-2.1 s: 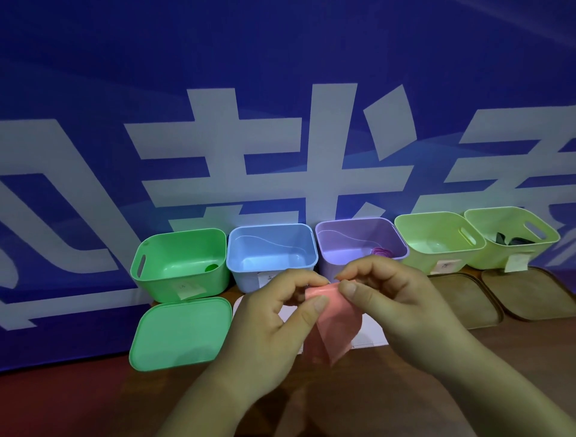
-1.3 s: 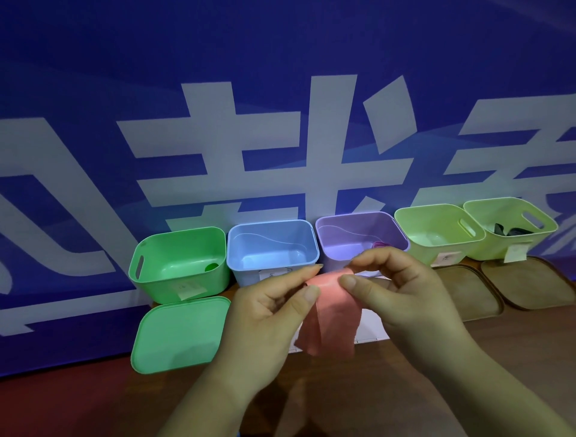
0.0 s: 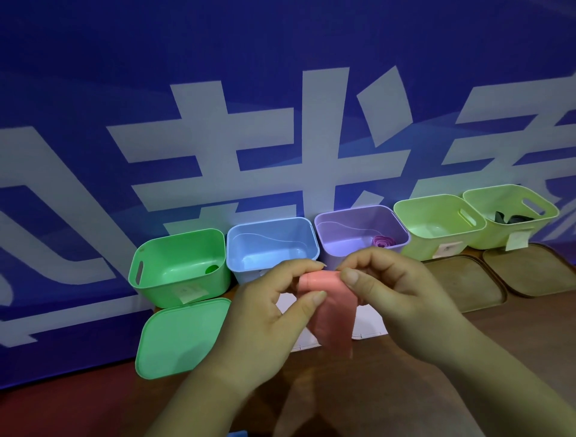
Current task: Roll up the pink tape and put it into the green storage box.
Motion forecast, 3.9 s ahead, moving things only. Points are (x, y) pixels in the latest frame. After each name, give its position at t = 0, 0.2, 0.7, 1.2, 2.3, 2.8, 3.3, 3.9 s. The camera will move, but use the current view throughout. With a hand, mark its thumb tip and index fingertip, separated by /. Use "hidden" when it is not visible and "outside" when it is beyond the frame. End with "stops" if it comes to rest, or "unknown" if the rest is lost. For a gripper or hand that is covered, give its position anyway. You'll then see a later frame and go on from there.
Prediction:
pink tape: (332, 308) (342, 319) (404, 317) (511, 303) hidden outside outside outside
left hand: (322, 296)/(324, 265) (329, 294)/(331, 272) (387, 291)/(382, 274) (503, 281)/(487, 260) unknown
right hand: (346, 275)/(339, 282) (356, 273)/(352, 290) (411, 290)/(394, 275) (526, 255)/(492, 264) unknown

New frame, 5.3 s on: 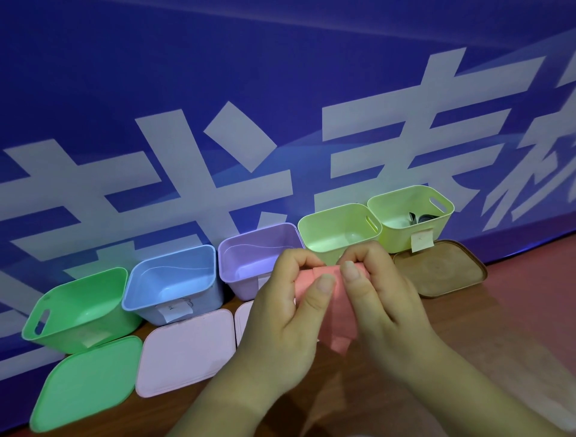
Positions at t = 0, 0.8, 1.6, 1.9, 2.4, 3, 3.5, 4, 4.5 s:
pink tape: (336, 305) (333, 304) (329, 301) (327, 304) (328, 300) (322, 301) (322, 295) (329, 288) (340, 253)
left hand: (330, 276)/(330, 268) (325, 271)/(324, 259) (336, 288)/(331, 266) (328, 280)/(324, 267) (325, 277)/(322, 264) (329, 288)/(324, 263) (318, 272)/(317, 257) (327, 286)/(329, 265) (338, 254)/(333, 239)
right hand: (348, 263)/(340, 273) (346, 263)/(337, 264) (350, 257)/(343, 277) (346, 265)/(336, 268) (345, 272)/(336, 272) (344, 260)/(335, 275) (330, 275)/(328, 263) (341, 265)/(333, 264) (352, 245)/(348, 234)

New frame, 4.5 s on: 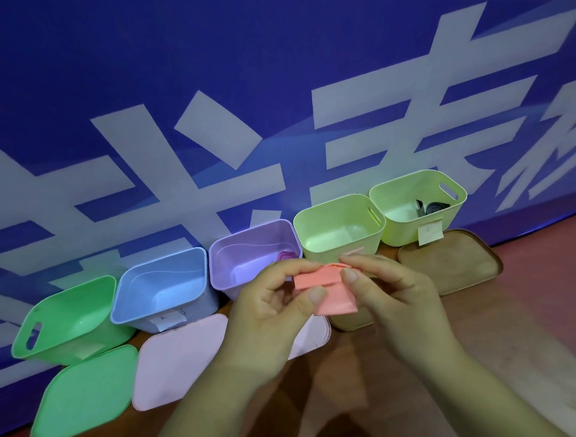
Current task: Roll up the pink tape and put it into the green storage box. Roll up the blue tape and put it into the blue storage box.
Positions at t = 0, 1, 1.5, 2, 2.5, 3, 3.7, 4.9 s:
pink tape: (328, 288) (360, 235) (374, 232) (370, 239) (366, 234) stops
left hand: (326, 288)/(320, 268) (359, 231)/(364, 235) (378, 229)/(376, 227) (374, 234)/(370, 232) (357, 222)/(358, 219) (266, 320)/(263, 303) outside outside
right hand: (343, 274)/(338, 261) (371, 227)/(381, 216) (371, 234)/(380, 207) (369, 234)/(380, 202) (371, 235)/(381, 205) (315, 315)/(315, 281) outside outside

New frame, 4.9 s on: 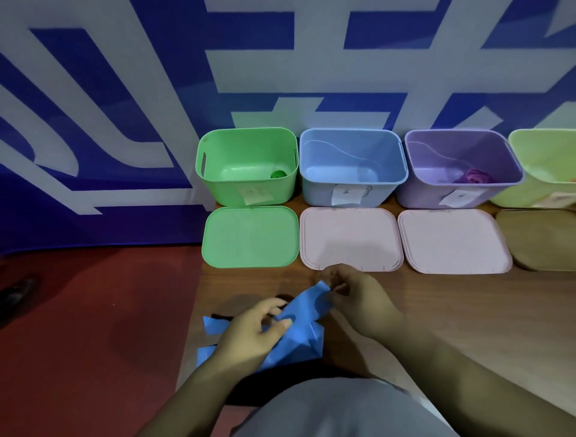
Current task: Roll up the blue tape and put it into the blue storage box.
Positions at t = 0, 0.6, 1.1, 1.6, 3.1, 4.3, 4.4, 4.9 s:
blue tape: (292, 333) (282, 332) (274, 336) (325, 328) (407, 337) outside outside (571, 327)
left hand: (290, 321)/(289, 306) (276, 287)/(277, 288) (254, 298)/(255, 299) (293, 294)/(297, 295) (386, 308)/(384, 309) (516, 296)/(547, 291) (517, 294)/(549, 285) (512, 293)/(542, 290)
right hand: (333, 298)/(322, 285) (324, 302)/(321, 292) (321, 338)/(315, 325) (403, 315)/(394, 303) (456, 323)/(464, 320) outside/(574, 285) outside (564, 295)/(572, 285)

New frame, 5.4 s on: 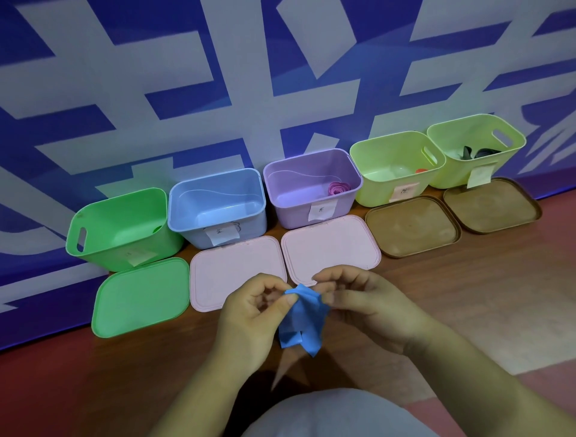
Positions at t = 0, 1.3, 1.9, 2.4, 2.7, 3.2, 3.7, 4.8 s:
blue tape: (304, 319) (371, 305) (360, 304) (398, 271) (443, 250) (440, 290) (455, 260) (458, 207)
left hand: (288, 296)/(291, 290) (339, 290)/(341, 289) (339, 285)/(345, 284) (378, 259)/(378, 252) (415, 238)/(420, 228) (429, 222)/(444, 212) (429, 212)/(441, 205) (420, 173)/(415, 151)
right hand: (322, 301)/(313, 283) (428, 296)/(433, 298) (401, 299)/(392, 290) (404, 233)/(406, 223) (433, 199)/(437, 183) (460, 207)/(476, 191) (478, 226)/(481, 198) (499, 116)/(517, 102)

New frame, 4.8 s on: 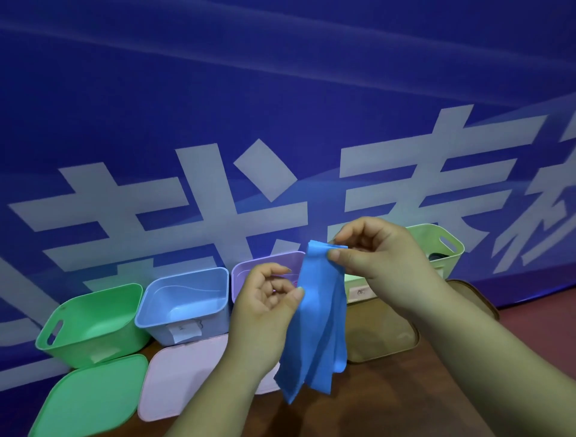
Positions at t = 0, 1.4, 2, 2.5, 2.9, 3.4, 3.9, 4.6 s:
blue tape: (316, 320) (358, 328) (305, 349) (221, 367) (151, 406) (91, 413) (84, 395) (93, 385)
left hand: (299, 289)/(290, 273) (336, 286)/(329, 254) (295, 304)/(300, 281) (220, 320)/(221, 299) (148, 349)/(150, 328) (123, 346)/(109, 326) (96, 341)/(96, 320) (108, 355)/(100, 327)
right hand: (330, 254)/(336, 246) (354, 269)/(358, 261) (318, 294)/(315, 274) (240, 312)/(236, 301) (178, 330)/(176, 330) (112, 335)/(121, 334) (118, 338)/(109, 325) (129, 329)/(124, 334)

